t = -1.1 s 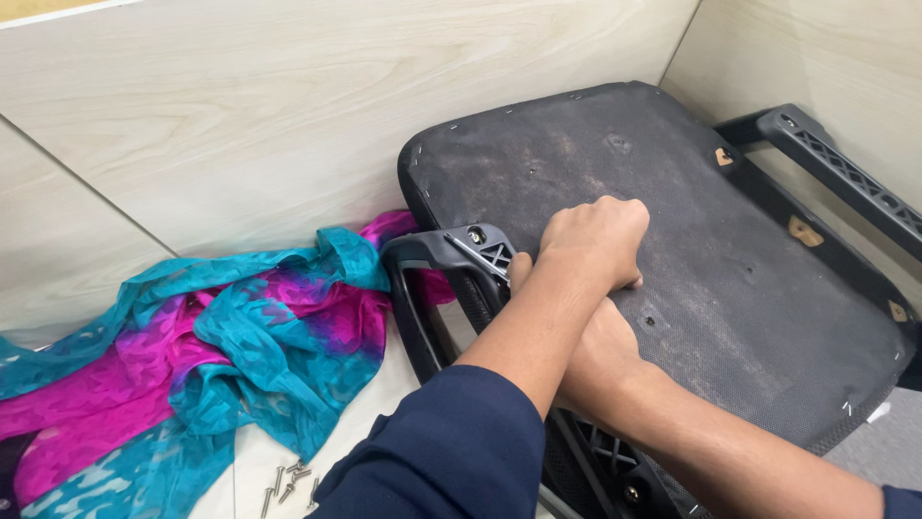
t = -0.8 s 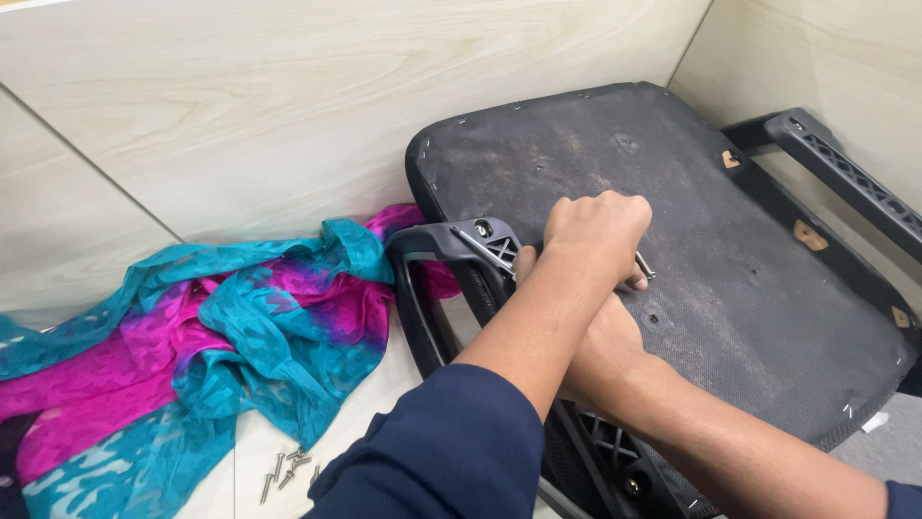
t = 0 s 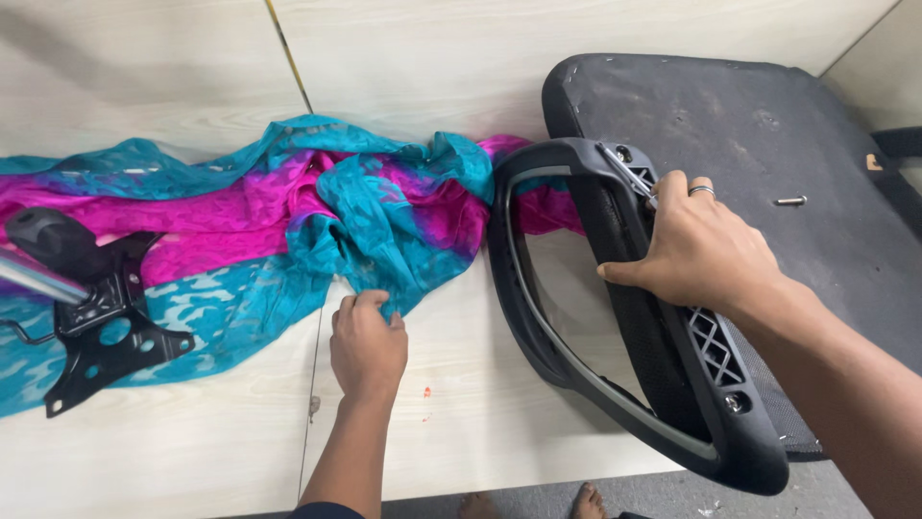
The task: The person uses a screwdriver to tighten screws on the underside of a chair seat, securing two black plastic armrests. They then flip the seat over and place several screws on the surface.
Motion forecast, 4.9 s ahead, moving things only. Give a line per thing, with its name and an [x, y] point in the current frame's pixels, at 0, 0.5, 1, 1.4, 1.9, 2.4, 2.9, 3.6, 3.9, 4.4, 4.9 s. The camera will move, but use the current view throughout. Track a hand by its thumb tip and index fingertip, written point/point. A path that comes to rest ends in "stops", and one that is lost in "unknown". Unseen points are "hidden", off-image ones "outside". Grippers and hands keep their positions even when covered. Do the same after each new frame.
silver screw: [338, 335] [338, 335] [338, 347] [399, 290] [561, 172] [689, 134] [703, 160] [702, 171] stops
left hand: [397, 317]/[381, 295] [349, 363]/[328, 351] [345, 352]/[340, 355] [402, 296]/[396, 301] [553, 182]/[543, 190] [667, 145]/[654, 146] [680, 164]/[675, 164] [675, 134]/[666, 119] [545, 147]/[542, 130] [406, 327]/[398, 305] [380, 345]/[370, 329]
right hand: [608, 276]/[671, 207] [615, 276]/[691, 200] [612, 275]/[687, 203] [610, 273]/[678, 203] [605, 270]/[672, 207] [601, 271]/[668, 193] [597, 269]/[668, 176] [601, 271]/[669, 194] [599, 276]/[663, 209] stops

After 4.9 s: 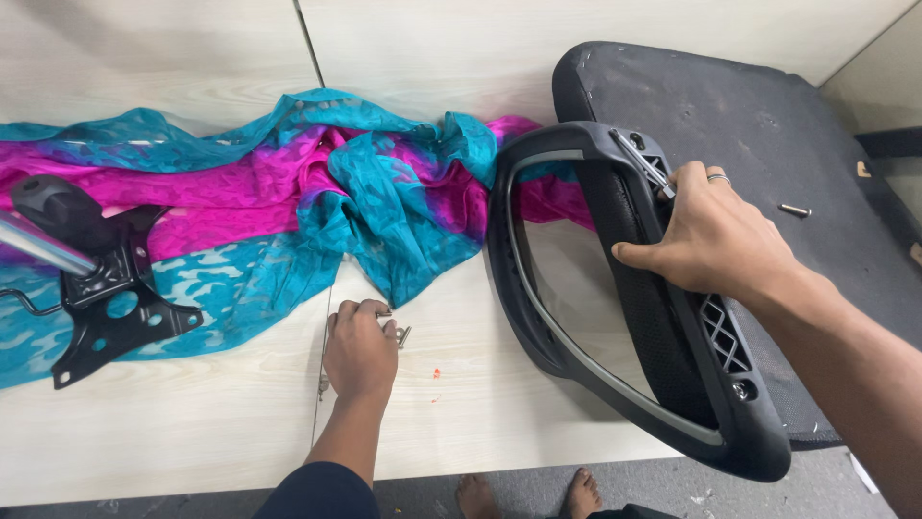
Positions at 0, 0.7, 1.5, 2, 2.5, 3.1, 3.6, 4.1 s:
silver screw: hidden [383, 311] [395, 289] hidden hidden [709, 177] [712, 191] [714, 206]
left hand: [393, 327]/[383, 311] [379, 327]/[379, 319] [409, 288]/[403, 286] [585, 164]/[578, 153] [743, 122]/[740, 111] [710, 170]/[717, 161] [706, 167]/[716, 161] [707, 112]/[701, 95]
right hand: [620, 257]/[686, 193] [622, 258]/[689, 193] [619, 257]/[684, 198] [617, 252]/[679, 192] [615, 255]/[674, 183] [608, 246]/[673, 181] [609, 253]/[670, 179] [615, 259]/[672, 204]

